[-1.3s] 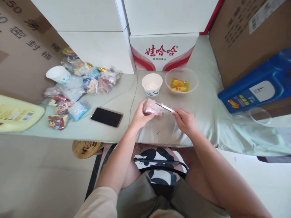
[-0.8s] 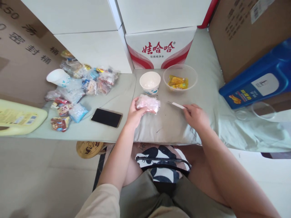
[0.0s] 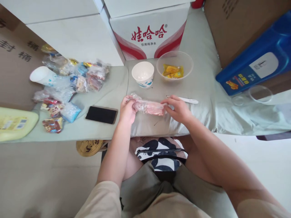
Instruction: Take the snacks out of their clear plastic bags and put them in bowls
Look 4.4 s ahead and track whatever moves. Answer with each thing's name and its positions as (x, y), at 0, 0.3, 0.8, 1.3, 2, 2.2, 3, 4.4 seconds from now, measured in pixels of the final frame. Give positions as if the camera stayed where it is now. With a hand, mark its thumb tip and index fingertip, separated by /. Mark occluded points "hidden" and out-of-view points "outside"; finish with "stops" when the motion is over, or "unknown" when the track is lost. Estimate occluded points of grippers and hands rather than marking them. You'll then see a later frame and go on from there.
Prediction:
pink snack packet: (151, 108) (155, 108) (155, 109) (155, 107) (181, 93) (191, 69) (172, 67) (172, 67)
clear plastic wrapper: (145, 106) (149, 107) (144, 105) (144, 108) (147, 110) (147, 109) (144, 111) (157, 120)
left hand: (136, 100)/(131, 98) (132, 105)/(130, 95) (136, 109)/(135, 105) (148, 115)/(146, 119) (131, 108)/(128, 112) (132, 110)/(129, 112) (134, 108)/(133, 112) (143, 113)/(141, 108)
right hand: (166, 105)/(161, 104) (178, 103)/(173, 99) (164, 115)/(164, 117) (157, 118)/(153, 114) (177, 99)/(176, 96) (185, 79)/(188, 74) (151, 138)/(146, 130) (180, 132)/(176, 117)

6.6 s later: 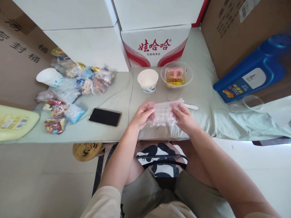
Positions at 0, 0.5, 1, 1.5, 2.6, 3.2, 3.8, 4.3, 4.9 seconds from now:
white utility knife: (189, 107) (189, 107) (189, 107) (189, 107) (189, 107) (189, 107) (189, 107) (172, 103) (176, 104)
clear plastic wrapper: (164, 113) (170, 105) (151, 99) hidden hidden hidden hidden hidden hidden
brown snack packet: (102, 81) (102, 81) (102, 81) (102, 81) (112, 84) (127, 95) (152, 106) (147, 105) (146, 109)
clear plastic wrapper: (103, 79) (103, 79) (103, 79) (103, 79) (113, 85) (127, 95) (152, 106) (148, 105) (146, 109)
left hand: (157, 109)/(155, 107) (149, 107)/(143, 103) (150, 96)/(147, 99) (152, 89)/(153, 88) (118, 88)/(113, 85) (125, 92)/(120, 86) (154, 112)/(147, 101) (153, 112)/(143, 99) (142, 106)/(138, 106)
right hand: (172, 108)/(171, 107) (174, 108)/(178, 106) (165, 107)/(164, 109) (160, 107)/(158, 110) (153, 114)/(153, 116) (157, 110)/(156, 112) (168, 105)/(168, 101) (176, 108)/(173, 113) (181, 107)/(180, 104)

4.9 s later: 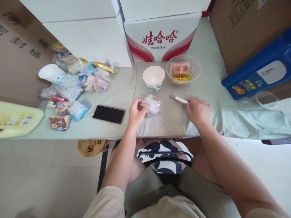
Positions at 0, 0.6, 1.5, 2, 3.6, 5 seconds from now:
brown snack packet: (151, 106) (157, 112) (166, 108) (166, 113) hidden (197, 66)
clear plastic wrapper: (151, 106) (152, 110) (163, 109) (163, 122) (159, 116) (157, 110)
left hand: (147, 103)/(142, 102) (150, 106)/(148, 105) (155, 117)/(155, 119) (160, 121)/(160, 115) (147, 103)/(150, 105) (144, 114)/(147, 115)
right hand: (186, 104)/(185, 101) (167, 116)/(161, 107) (177, 116)/(174, 118) (172, 125)/(172, 127) unknown

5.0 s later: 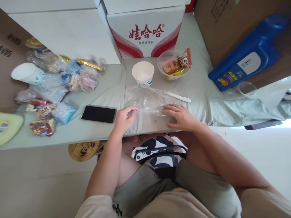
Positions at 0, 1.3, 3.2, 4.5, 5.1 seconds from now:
clear plastic wrapper: (148, 106) (152, 114) (156, 110) (159, 101) (154, 107)
left hand: (135, 112)/(139, 112) (138, 107)/(138, 98) (153, 108)/(151, 102) (144, 101)/(139, 96) (152, 104)/(153, 103)
right hand: (168, 122)/(162, 113) (172, 120)/(167, 104) (165, 104)/(166, 94) (168, 102)/(171, 98) (155, 110)/(159, 108)

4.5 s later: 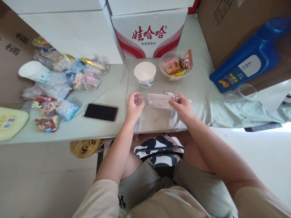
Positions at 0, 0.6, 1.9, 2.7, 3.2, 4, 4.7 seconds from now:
white utility knife: (173, 96) (173, 96) (173, 96) (173, 96) (173, 96) (173, 96) (158, 95)
clear plastic wrapper: (160, 101) (155, 107) hidden hidden hidden hidden hidden
pink snack packet: (91, 79) (91, 79) (91, 78) (146, 97) (161, 96) (153, 97) (149, 94)
clear plastic wrapper: (92, 79) (92, 79) (91, 77) (147, 95) (161, 95) (152, 96) (150, 93)
left hand: (145, 101)/(141, 95) (153, 103)/(154, 103) (144, 110)/(146, 104) (147, 104)/(149, 94) (165, 97)/(162, 93) (157, 97)/(155, 92) (156, 98)/(148, 91)
right hand: (169, 102)/(172, 98) (156, 110)/(160, 108) (98, 97)/(94, 94) (158, 113)/(156, 111) (165, 101)/(160, 92) (167, 105)/(159, 102) (162, 102)/(161, 106)

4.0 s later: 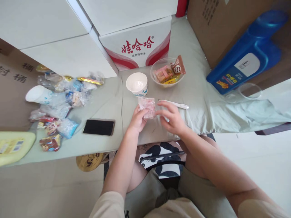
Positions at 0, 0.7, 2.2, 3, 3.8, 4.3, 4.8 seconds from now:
white utility knife: (175, 104) (153, 106) (178, 98) stops
pink snack packet: (147, 108) (143, 105) (156, 108) (154, 118) (164, 120) (168, 75) (170, 77)
clear plastic wrapper: (147, 107) (144, 104) (155, 108) (154, 126) (146, 129) (146, 131) (144, 126)
left hand: (150, 109)/(149, 102) (151, 109)/(143, 102) (136, 111)/(138, 104) (143, 135)/(144, 134) (133, 112)/(132, 112) (130, 114)/(130, 115) (126, 114)/(123, 107)
right hand: (162, 116)/(154, 113) (157, 112)/(157, 116) (180, 105)/(175, 100) (166, 123)/(162, 117) (158, 123)/(154, 117) (171, 76)/(170, 73) (159, 117)/(152, 113)

